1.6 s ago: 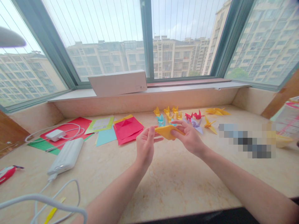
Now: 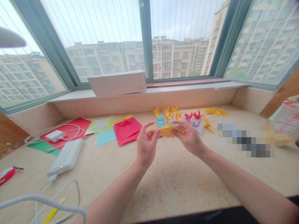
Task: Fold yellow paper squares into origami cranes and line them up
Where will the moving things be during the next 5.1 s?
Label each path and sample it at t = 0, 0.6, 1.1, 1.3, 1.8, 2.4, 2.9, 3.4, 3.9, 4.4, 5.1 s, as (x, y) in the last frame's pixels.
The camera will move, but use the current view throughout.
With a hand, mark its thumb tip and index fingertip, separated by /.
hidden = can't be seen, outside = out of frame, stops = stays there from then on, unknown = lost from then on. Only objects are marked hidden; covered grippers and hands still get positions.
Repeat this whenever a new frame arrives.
partly folded yellow origami paper: (167, 131) (168, 132) (168, 134) (169, 134) (166, 131) (157, 130) (165, 134) (166, 130) stops
left hand: (160, 129)/(155, 125) (161, 131)/(160, 130) (159, 128)/(159, 130) (159, 128)/(161, 131) (154, 125)/(155, 126) (160, 130)/(163, 129) (164, 131)/(163, 127) (163, 132)/(163, 125) (163, 131)/(163, 127) (168, 136)/(163, 126) (167, 135)/(163, 127)
right hand: (172, 131)/(170, 124) (172, 129)/(167, 129) (171, 129)/(167, 130) (171, 129)/(168, 130) (170, 131)/(169, 132) (167, 141)/(161, 137) (168, 134)/(166, 125) (170, 130)/(170, 127) (172, 133)/(170, 132) (169, 133)/(168, 129) (168, 134)/(165, 132)

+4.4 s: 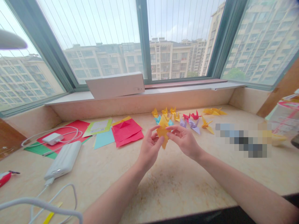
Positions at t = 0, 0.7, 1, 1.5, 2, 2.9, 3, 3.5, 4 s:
left hand: (166, 137)/(161, 127) (165, 137)/(161, 128) (167, 139)/(168, 141) (160, 132)/(163, 133) (157, 131)/(160, 136) (161, 136)/(160, 134) (162, 137)/(161, 134) (160, 136)/(162, 133) (164, 136)/(164, 136)
right hand: (167, 134)/(166, 130) (166, 135)/(163, 133) (168, 132)/(165, 132) (169, 132)/(166, 122) (164, 138)/(160, 134) (167, 133)/(160, 143) (165, 136)/(159, 144) (169, 129)/(163, 132) (166, 136)/(162, 134)

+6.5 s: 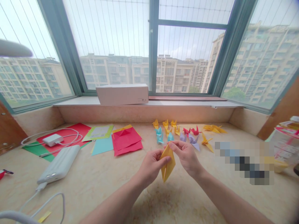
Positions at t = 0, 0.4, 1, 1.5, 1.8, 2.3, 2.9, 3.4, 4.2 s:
partly folded yellow origami paper: (168, 162) (167, 159) (163, 152) (162, 140) (160, 140) (162, 145) (163, 143) (163, 142) (161, 151)
left hand: (172, 158)/(171, 158) (172, 159)/(170, 159) (168, 153)/(165, 150) (159, 144)/(159, 143) (155, 141)/(151, 139) (161, 145)/(156, 142) (165, 149)/(161, 143) (165, 148)/(162, 144) (167, 151)/(168, 149)
right hand: (170, 143)/(166, 145) (172, 140)/(169, 144) (170, 141)/(170, 141) (174, 138)/(176, 139) (170, 142)/(169, 138) (166, 145)/(166, 142) (168, 144)/(165, 146) (166, 147)/(166, 139) (168, 149)/(164, 143)

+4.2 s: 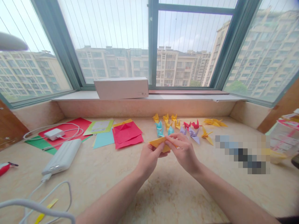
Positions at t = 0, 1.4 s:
right hand: (168, 141)/(164, 136) (167, 141)/(166, 142)

